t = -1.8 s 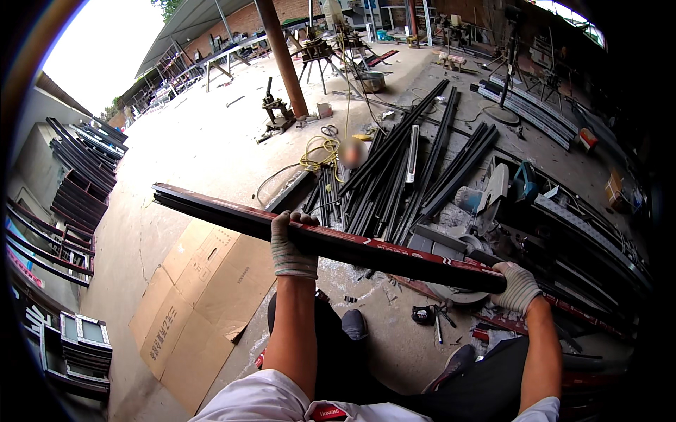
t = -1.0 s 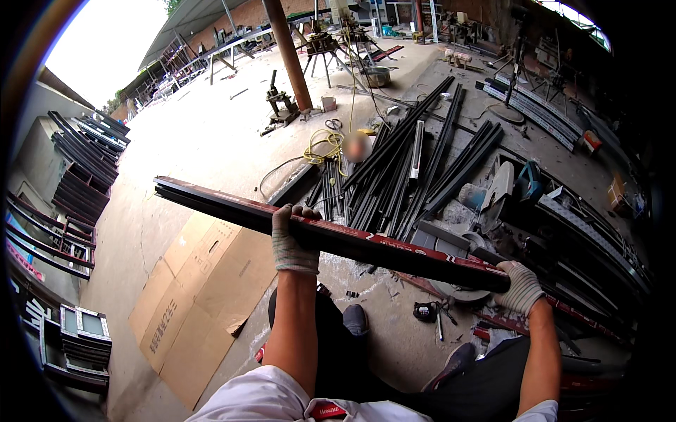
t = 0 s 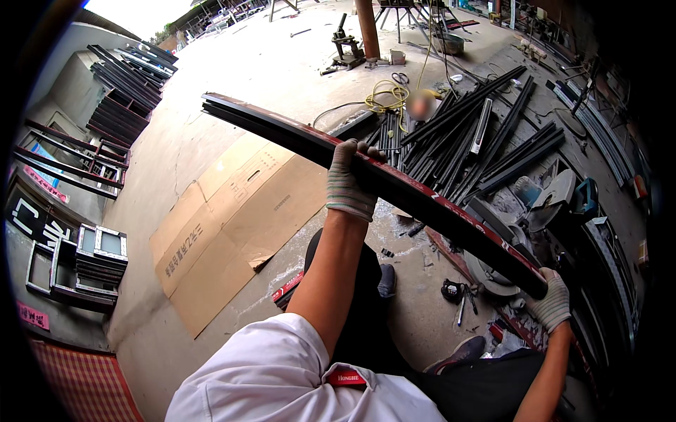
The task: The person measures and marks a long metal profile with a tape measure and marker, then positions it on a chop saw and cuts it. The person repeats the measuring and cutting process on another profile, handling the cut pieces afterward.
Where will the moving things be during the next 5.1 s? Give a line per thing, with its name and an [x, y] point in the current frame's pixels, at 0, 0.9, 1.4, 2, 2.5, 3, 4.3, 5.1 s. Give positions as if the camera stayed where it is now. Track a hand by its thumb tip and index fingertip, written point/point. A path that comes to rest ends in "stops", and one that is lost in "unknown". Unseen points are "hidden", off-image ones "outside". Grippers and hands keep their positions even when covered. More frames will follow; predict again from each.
black metal profile with red film: [378, 172] [376, 176] [381, 179] [369, 206] [370, 229] [380, 235] [397, 212] [394, 223]
black metal profile with red film: [374, 185] [372, 187] [376, 192] [363, 215] [364, 236] [375, 241] [392, 218] [388, 230]
left hand: [354, 141]/[355, 147] [348, 141]/[352, 146] [337, 133]/[343, 137] [320, 153]/[324, 159] [360, 182]/[360, 186] [365, 186]/[367, 190] [387, 176]/[388, 180] [383, 175]/[381, 178]
right hand: [528, 292]/[541, 273] [530, 295]/[540, 272] [526, 294]/[535, 271] [484, 300]/[494, 279] [465, 308]/[474, 295] [462, 300]/[470, 291] [475, 283]/[485, 266] [471, 286]/[482, 272]

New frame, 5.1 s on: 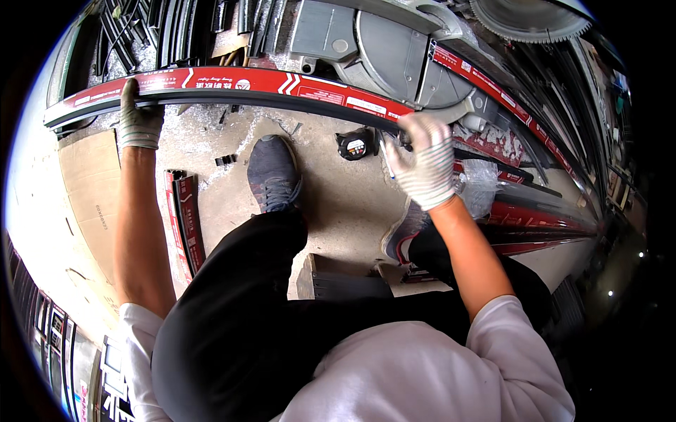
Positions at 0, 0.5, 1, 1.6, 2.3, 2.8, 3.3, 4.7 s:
black tape measure with green blade: [355, 145] [351, 145] [342, 161] [313, 185] [335, 181] [477, 179] [449, 156] [383, 92]
left hand: [132, 80]/[135, 82] [131, 86]/[138, 87] [203, 131]/[221, 128] [305, 167]/[299, 169] [291, 176]/[281, 175] [84, 150]/[90, 146] [114, 93]/[125, 88] [234, 90]/[232, 57]
right hand: [390, 146]/[402, 120] [349, 164]/[348, 131] [338, 176]/[344, 138] [301, 195]/[306, 149] [326, 186]/[331, 162] [482, 173]/[477, 164] [454, 149]/[459, 150] [373, 89]/[382, 94]

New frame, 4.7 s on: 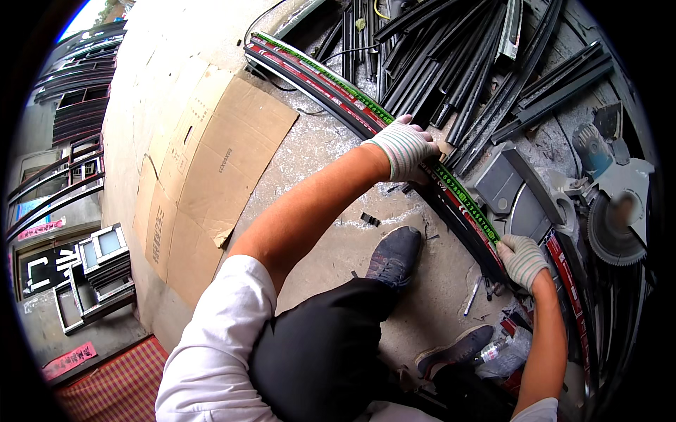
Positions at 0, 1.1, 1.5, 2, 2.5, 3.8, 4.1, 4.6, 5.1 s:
black tape measure with green blade: [507, 251] [506, 253] [521, 285] [515, 283] [513, 281] [513, 280] [512, 280] [502, 270] [512, 279]
left hand: [422, 180]/[433, 155] [418, 172]/[430, 151] [410, 167]/[426, 148] [406, 163]/[424, 146] [403, 159]/[420, 144] stops
right hand: [501, 245]/[502, 250] [499, 246]/[500, 250] [514, 279]/[515, 279] [513, 278]/[515, 276] [513, 277]/[515, 275] [515, 280]/[517, 286] [515, 280]/[516, 286] unknown

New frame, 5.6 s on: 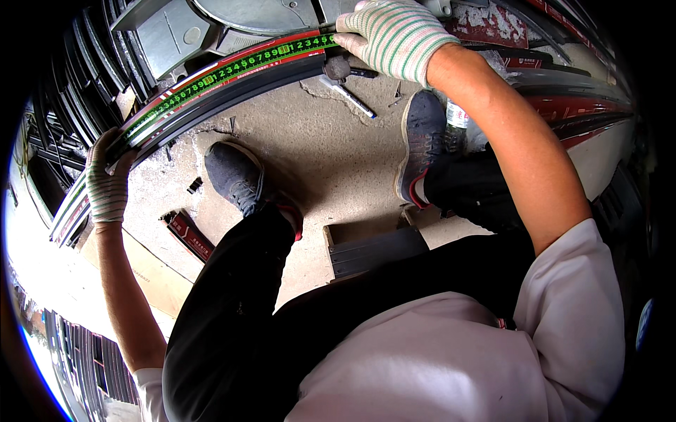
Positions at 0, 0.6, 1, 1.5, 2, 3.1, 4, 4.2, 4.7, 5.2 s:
black tape measure with green blade: [349, 37] [349, 37] [349, 37] [352, 38] [354, 37] [385, 43] [391, 68] [390, 67] [384, 70] [371, 81]
left hand: [130, 151]/[118, 129] [129, 152]/[118, 130] [129, 151]/[117, 129] [129, 151]/[118, 129] [130, 151]/[118, 129] [137, 182]/[106, 178] [144, 178]/[118, 171] [142, 182]/[119, 182] [129, 189]/[104, 189] [150, 148]/[117, 124]

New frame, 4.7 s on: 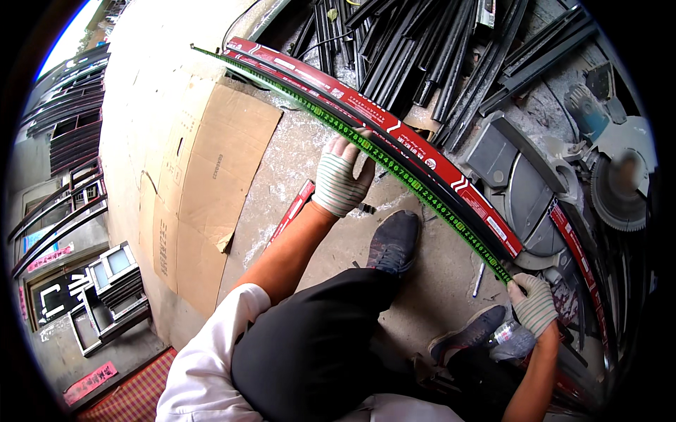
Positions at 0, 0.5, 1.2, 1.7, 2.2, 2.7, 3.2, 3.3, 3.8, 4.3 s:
black metal profile with red film: [388, 126] [384, 130] [381, 131] [384, 128] [380, 130] [381, 137] [383, 134] [386, 129] [403, 113] [406, 109]
black tape measure with green blade: [521, 289] [513, 288] [497, 285] [497, 284] [499, 284] [498, 285] [496, 287] [496, 287] [498, 288] [509, 291]
left hand: [371, 159]/[371, 135] [401, 163]/[417, 128] [392, 154]/[413, 126] [391, 146]/[416, 130] [387, 141]/[409, 130] [395, 142]/[411, 132] [387, 135]/[402, 123] [388, 139]/[403, 116] [392, 113]/[417, 99] [403, 118]/[425, 86]
right hand: [513, 284]/[513, 285] [507, 284]/[507, 285] [492, 282]/[492, 283] [491, 282]/[489, 283] [492, 281]/[490, 281] [492, 283]/[490, 283] [490, 285]/[488, 285] [490, 284]/[489, 284] [494, 284]/[490, 285] [502, 285]/[499, 288]

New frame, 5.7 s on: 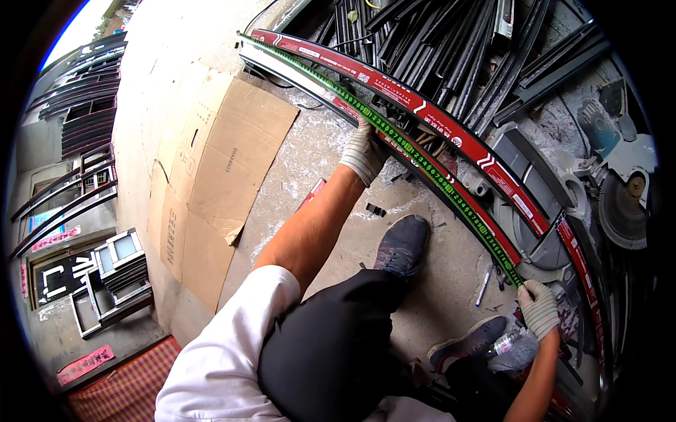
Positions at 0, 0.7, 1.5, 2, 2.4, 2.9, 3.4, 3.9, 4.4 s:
black metal profile with red film: [389, 140] [392, 143] [410, 159] [410, 161] [407, 155] [405, 154] [406, 154] [407, 155] [410, 159]
black tape measure with green blade: [529, 294] [532, 287] [529, 277] [521, 272] stops
left hand: [366, 108]/[386, 113] [357, 110]/[384, 111] [353, 102]/[369, 100] [351, 100]/[360, 102] [346, 99]/[355, 101] [345, 100]/[350, 103] [347, 102]/[355, 103] [349, 101]/[355, 102] [354, 102]/[356, 107]
right hand: [523, 288]/[523, 291] [527, 282]/[527, 283] [525, 270]/[525, 269] [518, 268]/[519, 266] [517, 265]/[520, 263] [519, 266]/[521, 265] [521, 269]/[521, 270] [521, 269]/[520, 270] [518, 264]/[522, 261]

